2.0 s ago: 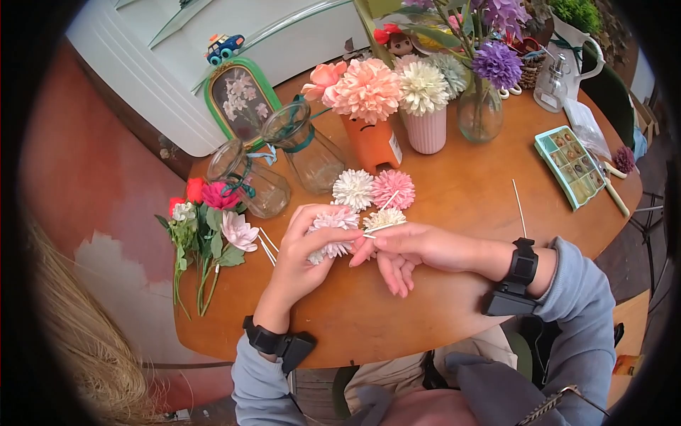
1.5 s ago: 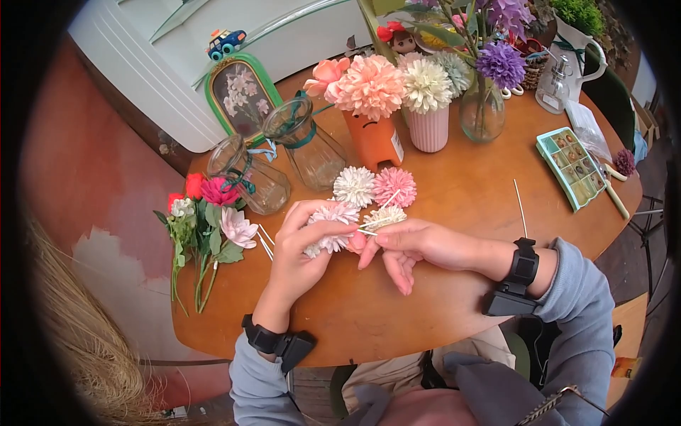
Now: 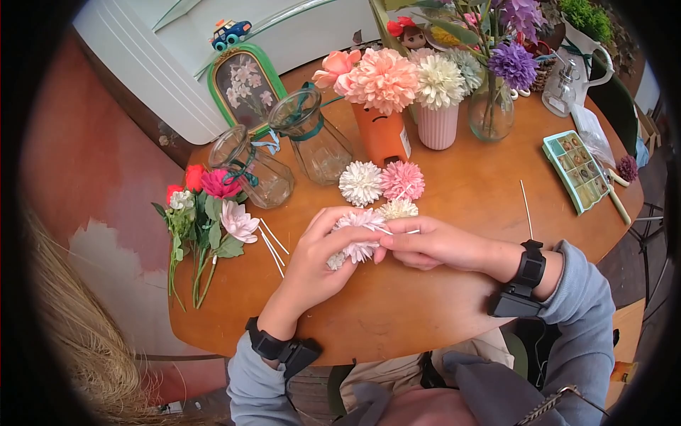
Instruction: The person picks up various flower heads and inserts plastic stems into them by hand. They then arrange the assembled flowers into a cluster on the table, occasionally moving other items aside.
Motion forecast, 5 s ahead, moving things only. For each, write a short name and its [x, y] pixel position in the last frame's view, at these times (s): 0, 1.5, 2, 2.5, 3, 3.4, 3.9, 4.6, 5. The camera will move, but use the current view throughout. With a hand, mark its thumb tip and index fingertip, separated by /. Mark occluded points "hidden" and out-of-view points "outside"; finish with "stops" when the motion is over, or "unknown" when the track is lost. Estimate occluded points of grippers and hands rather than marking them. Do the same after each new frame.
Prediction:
cream pompom flower head: [398, 212] [394, 223] [400, 223] [391, 236] [395, 256] stops
pale pink pompom flower head: [360, 234] [327, 217] [330, 217] [334, 219] [356, 220] stops
peach rose flower head: [368, 236] [368, 236] [368, 236] [355, 240] [350, 240] [351, 242] [350, 242] [349, 242] [361, 249]
white plastic stem: hidden [402, 194] [393, 207] [385, 219] [388, 226] [390, 229] [389, 229] [382, 227] [382, 230]
white plastic stem: [387, 231] [417, 181] [471, 179] stops
white plastic stem: [411, 231] [432, 230] [466, 264] stops
left hand: [349, 256]/[374, 236] [333, 224]/[333, 213] [332, 224]/[333, 214] [340, 232]/[343, 218] [332, 220]/[336, 212] [334, 222]/[337, 213] unknown
right hand: [385, 240]/[379, 259] [411, 199]/[388, 173] [403, 208]/[399, 175] [394, 236]/[385, 214] [396, 226]/[386, 222] [393, 235]/[393, 231] [387, 236]/[394, 239] [394, 215]/[396, 238] [391, 218]/[389, 236]

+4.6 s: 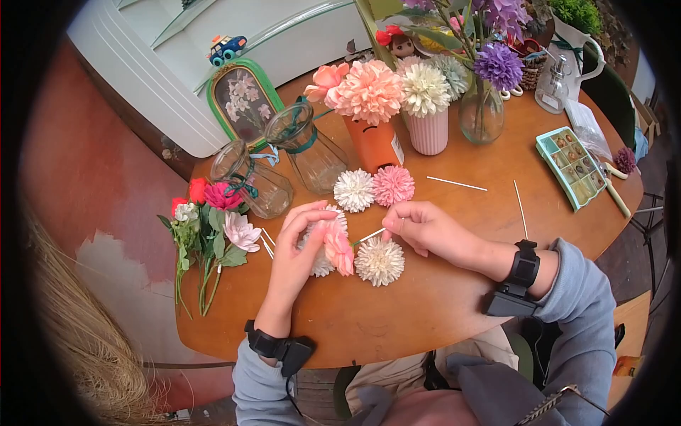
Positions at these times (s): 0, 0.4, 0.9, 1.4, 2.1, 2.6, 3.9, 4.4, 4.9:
peach rose flower head: [338, 248] [347, 254] [353, 259] [342, 251] [333, 244] [328, 249] [319, 239] stops
white plastic stem: [376, 233] [376, 236] [376, 238] [375, 230] [372, 228] [367, 223] [383, 204] [380, 211] [382, 213]
left hand: [325, 225]/[333, 217] [344, 250]/[354, 231] [343, 248]/[346, 247] [333, 239]/[332, 247] [340, 249]/[341, 219] [329, 240]/[332, 231] [316, 221]/[325, 218] stops
right hand: [386, 221]/[388, 243] [383, 224]/[382, 241] [382, 227]/[382, 242] [388, 214]/[391, 234] [389, 211]/[389, 231] [394, 205]/[391, 227] [402, 199]/[393, 201] stops

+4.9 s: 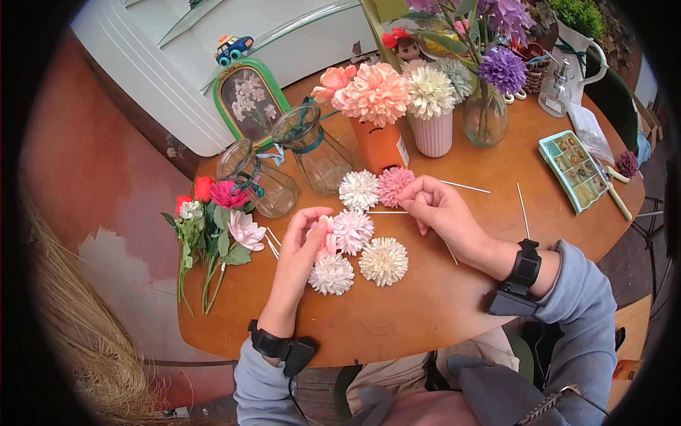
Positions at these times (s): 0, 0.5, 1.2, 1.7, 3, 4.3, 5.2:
pink pompom flower head: [396, 186] [396, 186] [396, 186] [396, 186] [394, 184] [384, 182] [343, 242]
white plastic stem: [387, 213] [391, 230] [391, 230] [397, 241] stops
left hand: [324, 222]/[330, 213] [345, 238]/[342, 221] [351, 246]/[348, 218] [359, 253]/[353, 247] [317, 223]/[317, 210] [319, 223]/[318, 211] [314, 218]/[318, 210]
right hand: [405, 203]/[402, 201] [406, 205]/[401, 205] [387, 244]/[377, 220] [399, 250]/[386, 240] [414, 206]/[398, 189] [412, 205]/[395, 189] [391, 247]/[364, 242]

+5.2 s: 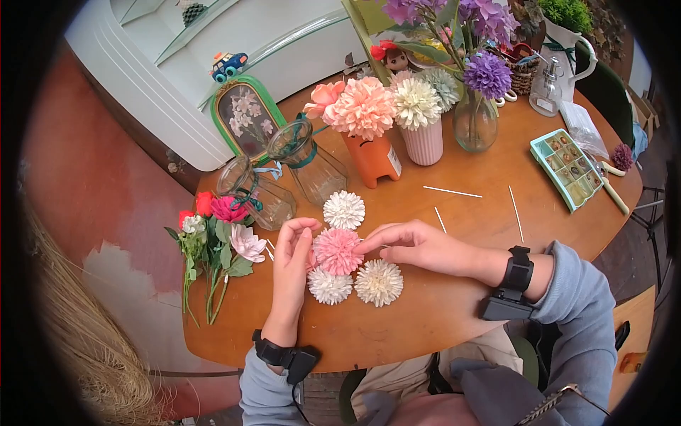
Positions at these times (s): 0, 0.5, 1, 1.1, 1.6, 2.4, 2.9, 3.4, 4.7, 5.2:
white plastic stem: [385, 246] [375, 243] [364, 240] [364, 240] [384, 220] [385, 215] [391, 219] [380, 219] [423, 281] [423, 281]
left hand: [311, 230]/[314, 222] [333, 245]/[337, 238] [344, 254]/[343, 242] stops
right hand: [384, 255]/[358, 251] [385, 258]/[359, 256] [383, 263]/[360, 260] [384, 263]/[361, 260] [398, 234]/[384, 222] [396, 236]/[376, 228] [401, 224]/[383, 218] [404, 241]/[379, 234] [394, 253]/[375, 255] [392, 249]/[380, 254]

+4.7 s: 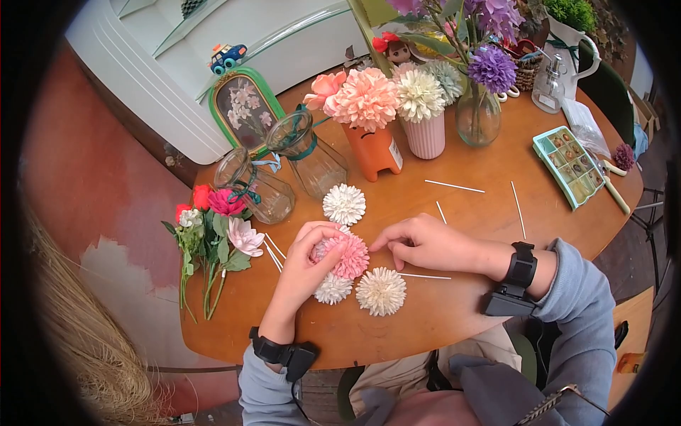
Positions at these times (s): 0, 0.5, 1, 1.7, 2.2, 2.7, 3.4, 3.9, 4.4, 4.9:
pink pompom flower head: [346, 257] [343, 252] [348, 247] [355, 246] [352, 218] [359, 216] stops
cream pompom flower head: [381, 291] [381, 291] [381, 291] [381, 291] [348, 251] [344, 247] [348, 251] stops
pale pink pompom flower head: hidden [322, 245] [319, 237] [319, 237] [315, 231] [311, 224] hidden hidden hidden hidden
white pompom flower head: [332, 286] [332, 286] [332, 286] [342, 289] [323, 260] [315, 255] [310, 263] stops
white plastic stem: [425, 277] [425, 277] [425, 277] [425, 277] [393, 260] [401, 248] [396, 229] [515, 196] [510, 197] [446, 179]
white plastic stem: [518, 210] [518, 210] [518, 210] [518, 210] [518, 210] [518, 210] [518, 210] [516, 205] [509, 198] [447, 176]
left hand: [343, 248]/[341, 239] [339, 247]/[335, 237] [291, 222]/[291, 217] [370, 313]/[381, 278] [336, 259]/[339, 246] [328, 249]/[330, 237] stops
right hand: [395, 247]/[375, 249] [393, 243]/[381, 249] [395, 241]/[381, 246] [392, 246]/[372, 237] [411, 261]/[409, 253] [417, 238]/[416, 232] [423, 228]/[418, 221] [511, 196]/[524, 186] [529, 202]/[532, 199] [467, 177]/[468, 170]

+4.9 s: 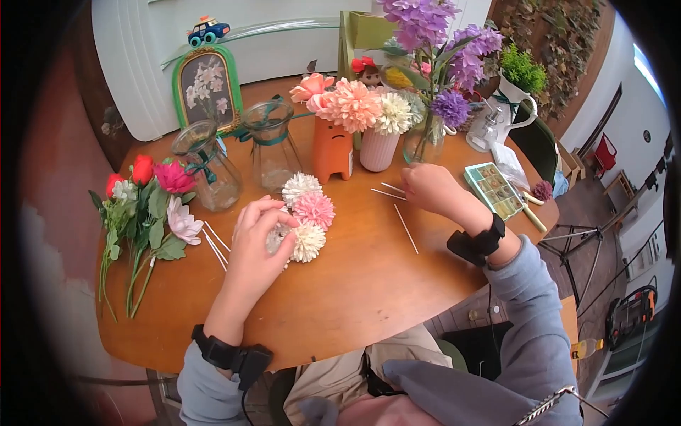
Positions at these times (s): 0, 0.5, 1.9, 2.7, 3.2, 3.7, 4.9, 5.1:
white plastic stem: [394, 189] [390, 190] [424, 206] [466, 211] stops
white plastic stem: [390, 195] [390, 194] [425, 208] [453, 206] [470, 205] stops
white plastic stem: [394, 186] [390, 191] [424, 206] [453, 213] [469, 217] stops
pale pink lotus-like flower: [183, 222] [183, 222] [183, 222] [183, 222] [183, 222] [183, 222] [195, 232] [182, 218]
left hand: [290, 237]/[290, 226] [290, 236]/[288, 226] [288, 236]/[285, 227] [288, 236]/[286, 229] [280, 227]/[273, 210] [260, 220]/[252, 197] [181, 219]/[189, 208] [168, 206]/[175, 202]
right hand: [411, 189]/[412, 184] [410, 194]/[410, 190] [436, 212]/[436, 207] [458, 201]/[466, 196] [338, 233]/[339, 243] [352, 199]/[337, 195] [351, 204]/[336, 204] [351, 205]/[336, 204]

